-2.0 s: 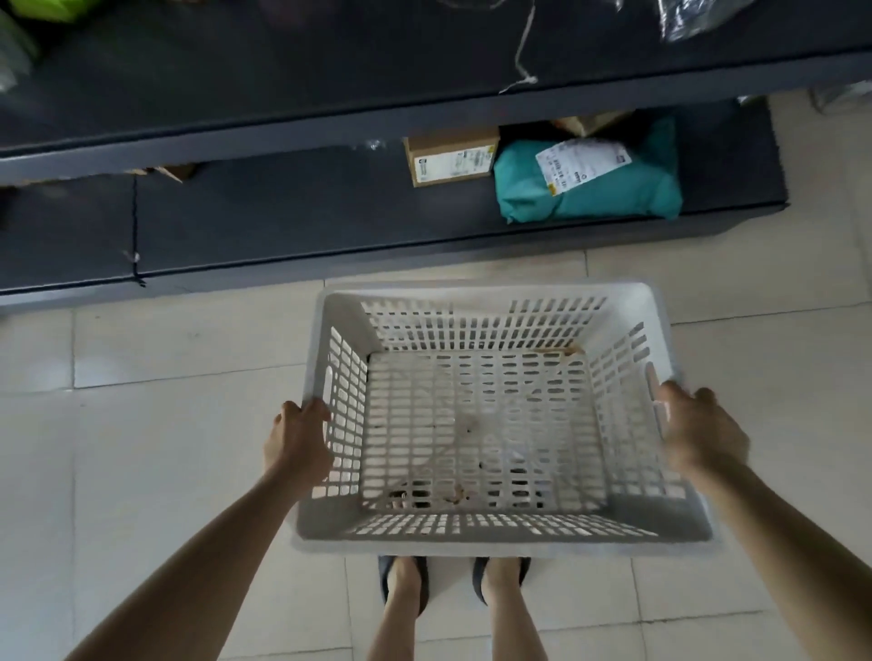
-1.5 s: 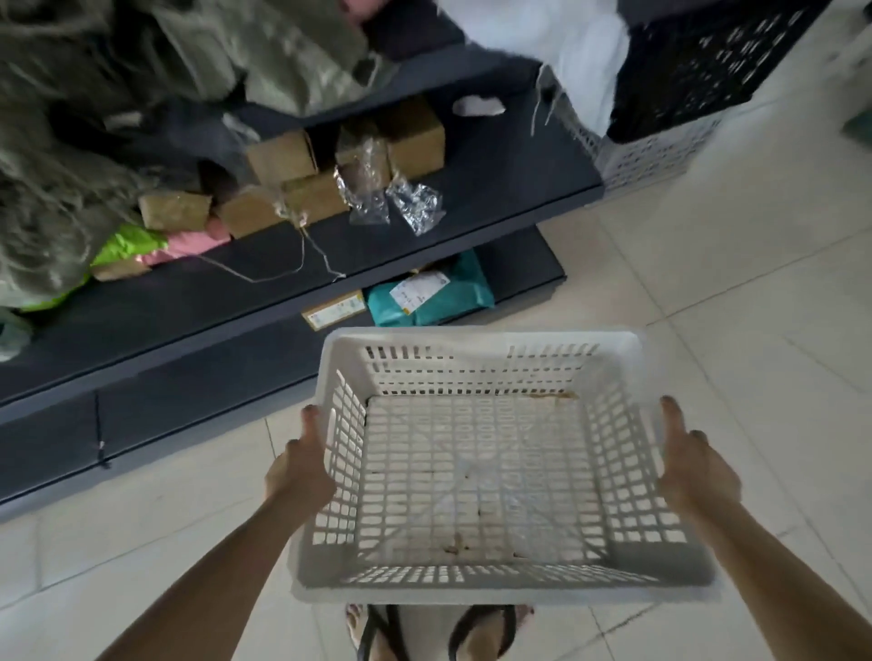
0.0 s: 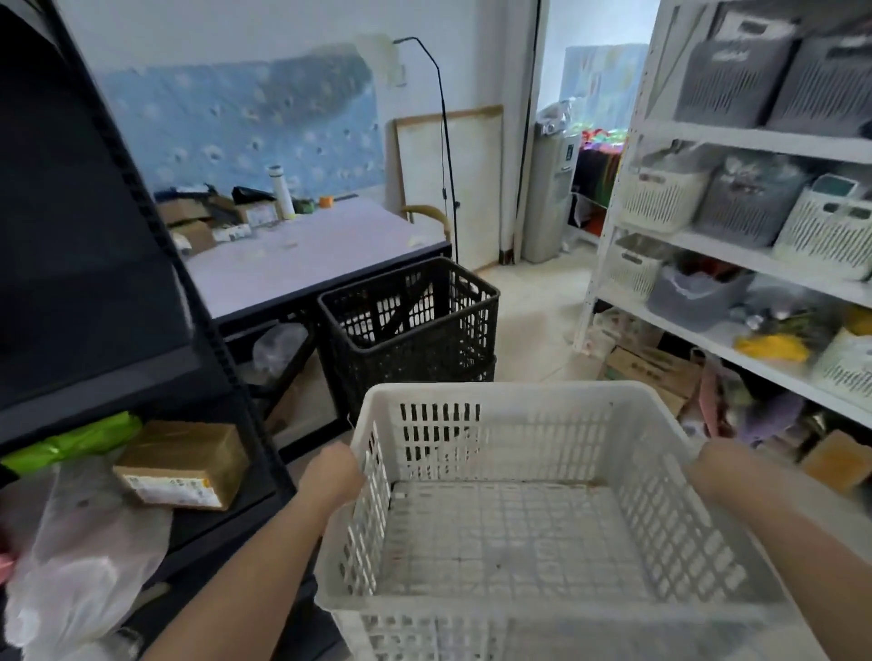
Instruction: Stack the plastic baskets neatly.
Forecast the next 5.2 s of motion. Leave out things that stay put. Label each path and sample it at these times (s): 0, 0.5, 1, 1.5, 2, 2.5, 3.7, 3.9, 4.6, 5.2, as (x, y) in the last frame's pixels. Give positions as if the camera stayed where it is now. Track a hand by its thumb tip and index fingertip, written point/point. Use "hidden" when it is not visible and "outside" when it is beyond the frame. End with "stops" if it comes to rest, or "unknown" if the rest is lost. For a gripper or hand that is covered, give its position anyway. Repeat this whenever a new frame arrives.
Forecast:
large white slotted plastic basket: (525, 525) (482, 346) (433, 267) (420, 249) (409, 255) (400, 248) (404, 258) (403, 254) (404, 253) (395, 256)
left hand: (362, 474)/(348, 471) (335, 305)/(332, 314) (318, 218)/(308, 233) (320, 220)/(308, 228) (311, 220)/(302, 223) (303, 217)/(292, 222) (309, 229)/(297, 237) (307, 215)/(293, 246) (390, 334)/(353, 325) (381, 344)/(355, 338)
right hand: (688, 466)/(704, 477) (598, 238)/(608, 244) (525, 172)/(529, 177) (487, 170)/(492, 174) (476, 179)/(481, 182) (472, 172)/(476, 177) (471, 184)/(478, 189) (469, 185)/(477, 193) (497, 300)/(493, 281) (483, 295)/(496, 289)

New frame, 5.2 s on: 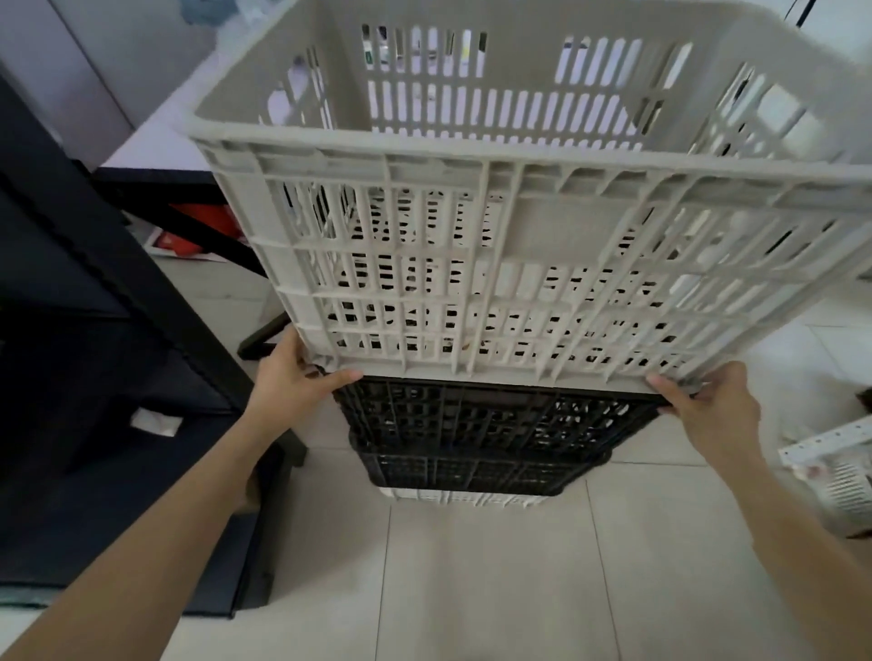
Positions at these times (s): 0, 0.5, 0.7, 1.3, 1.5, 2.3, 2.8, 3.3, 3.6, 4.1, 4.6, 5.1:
large white slotted plastic basket: (511, 191) (498, 200) (503, 202) (509, 189) (506, 189) (484, 157) (485, 157) (472, 203) (472, 203) (472, 203) (472, 203) hidden
left hand: (359, 371)/(327, 330) (361, 373)/(327, 323) (360, 376)/(327, 321) (377, 409)/(329, 339) (369, 394)/(322, 353) (374, 322)/(336, 284) (380, 318)/(342, 280) (391, 416)/(366, 379) (395, 394)/(366, 368) (395, 391)/(372, 358) (394, 390)/(372, 358) (389, 421)/(354, 392)
right hand: (652, 376)/(697, 378) (655, 378)/(698, 371) (650, 376)/(696, 371) (627, 415)/(693, 365) (608, 407)/(690, 364) (585, 333)/(651, 301) (586, 326)/(654, 289) (572, 409)/(596, 384) (555, 401)/(579, 389) (559, 385)/(578, 383) (563, 387)/(585, 381) (558, 426)/(580, 408)

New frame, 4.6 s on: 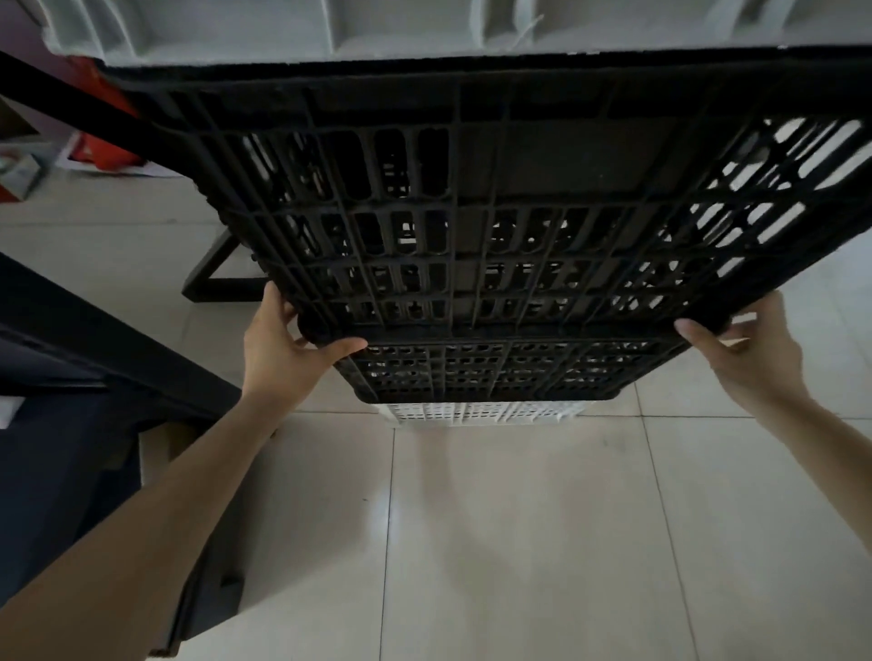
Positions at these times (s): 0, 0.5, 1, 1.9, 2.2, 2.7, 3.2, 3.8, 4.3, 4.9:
left hand: (361, 339)/(314, 282) (360, 392)/(298, 344) (404, 415)/(362, 371) (400, 390)/(365, 361) (399, 390)/(374, 368) (396, 386)/(366, 360) (392, 380)/(367, 366) (404, 389)/(383, 367) (398, 388)/(369, 368) (400, 389)/(369, 370)
right hand: (680, 320)/(722, 307) (659, 388)/(693, 356) (616, 386)/(633, 366) (598, 389)/(610, 371) (596, 388)/(605, 372) (597, 388)/(606, 371) (598, 387)/(607, 370) (595, 386)/(603, 373) (594, 385)/(607, 380) (594, 387)/(605, 395)

